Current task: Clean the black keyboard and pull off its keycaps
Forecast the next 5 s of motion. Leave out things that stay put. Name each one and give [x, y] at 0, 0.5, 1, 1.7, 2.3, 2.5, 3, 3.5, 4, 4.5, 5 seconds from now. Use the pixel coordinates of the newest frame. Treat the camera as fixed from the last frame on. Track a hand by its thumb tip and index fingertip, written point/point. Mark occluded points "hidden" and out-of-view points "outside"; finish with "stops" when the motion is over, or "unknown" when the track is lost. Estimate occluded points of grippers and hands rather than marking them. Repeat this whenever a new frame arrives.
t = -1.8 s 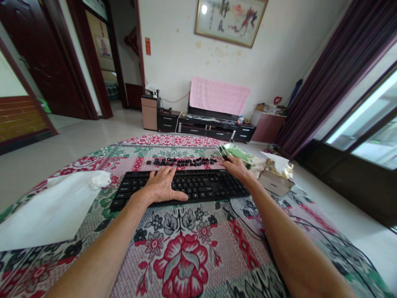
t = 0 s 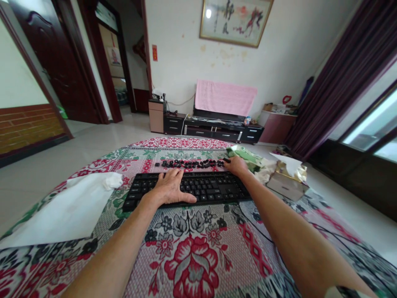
black-handled keycap puller: [226, 161] [233, 161] [241, 162] [234, 167] [230, 168] [233, 167] [228, 166] [229, 163] [235, 163] [234, 156] [234, 156]

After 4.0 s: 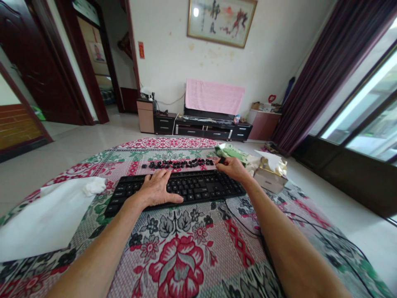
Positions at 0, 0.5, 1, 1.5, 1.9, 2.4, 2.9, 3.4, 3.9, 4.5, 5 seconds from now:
black-handled keycap puller: [221, 161] [222, 154] [221, 154] [223, 153] [229, 154] [224, 163] [221, 164] [225, 162] [223, 164] stops
right hand: [217, 164]/[216, 165] [219, 156]/[218, 156] [218, 157]/[217, 156] [219, 155]/[218, 155] [223, 158]/[222, 158] [221, 170]/[221, 171] [219, 171]/[218, 172] [221, 169]/[219, 169] [220, 171]/[220, 173] [221, 172]/[220, 173] [217, 165]/[220, 173]

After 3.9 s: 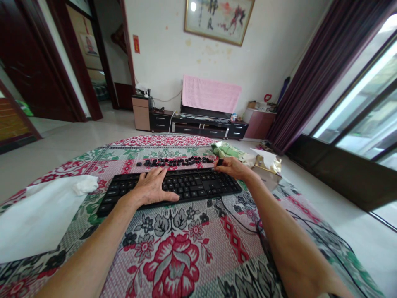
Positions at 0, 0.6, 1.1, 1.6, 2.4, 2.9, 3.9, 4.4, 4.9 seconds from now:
black-handled keycap puller: [220, 162] [220, 163] [220, 165] [220, 166] [220, 168] [227, 151] [221, 155] stops

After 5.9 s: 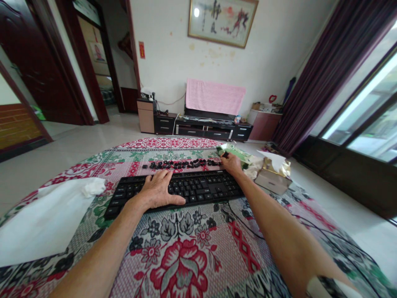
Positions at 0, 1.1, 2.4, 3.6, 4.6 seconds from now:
black-handled keycap puller: [225, 156] [230, 154] [231, 167] [232, 162] [216, 170]
right hand: [223, 158]/[221, 157] [225, 155]/[225, 157] [228, 173]/[228, 174] [228, 167]/[228, 167] [212, 174]/[215, 176]

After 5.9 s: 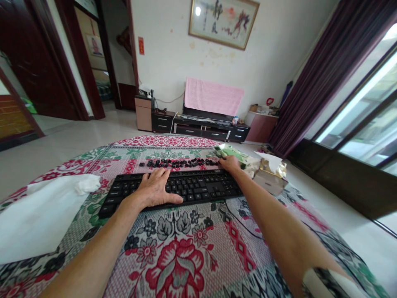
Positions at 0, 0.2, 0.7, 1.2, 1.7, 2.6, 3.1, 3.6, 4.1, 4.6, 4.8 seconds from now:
black-handled keycap puller: [223, 155] [223, 155] [223, 155] [243, 147] [232, 159] [236, 159] [234, 165] [230, 166] [231, 164] stops
right hand: [219, 160]/[221, 163] [219, 160]/[221, 164] [220, 160]/[221, 163] [239, 149]/[232, 152] [228, 160]/[227, 161] [229, 161]/[228, 163] [228, 171]/[228, 172] [226, 171]/[226, 172] [228, 169]/[227, 171] stops

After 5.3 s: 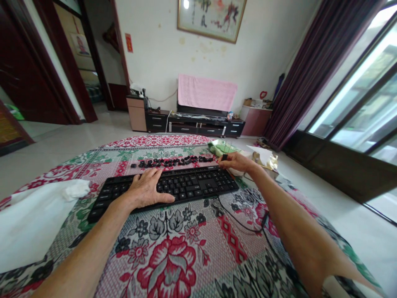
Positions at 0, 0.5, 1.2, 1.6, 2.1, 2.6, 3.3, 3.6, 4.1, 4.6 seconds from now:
black-handled keycap puller: [224, 158] [226, 152] [221, 162] [217, 152] [219, 150] [234, 152] [230, 161] [230, 160] [225, 161] [229, 160]
right hand: [220, 166]/[220, 167] [219, 156]/[219, 159] [219, 169]/[224, 172] [217, 158]/[221, 161] [216, 151]/[219, 157] [227, 154]/[225, 158] [226, 165]/[224, 167] stops

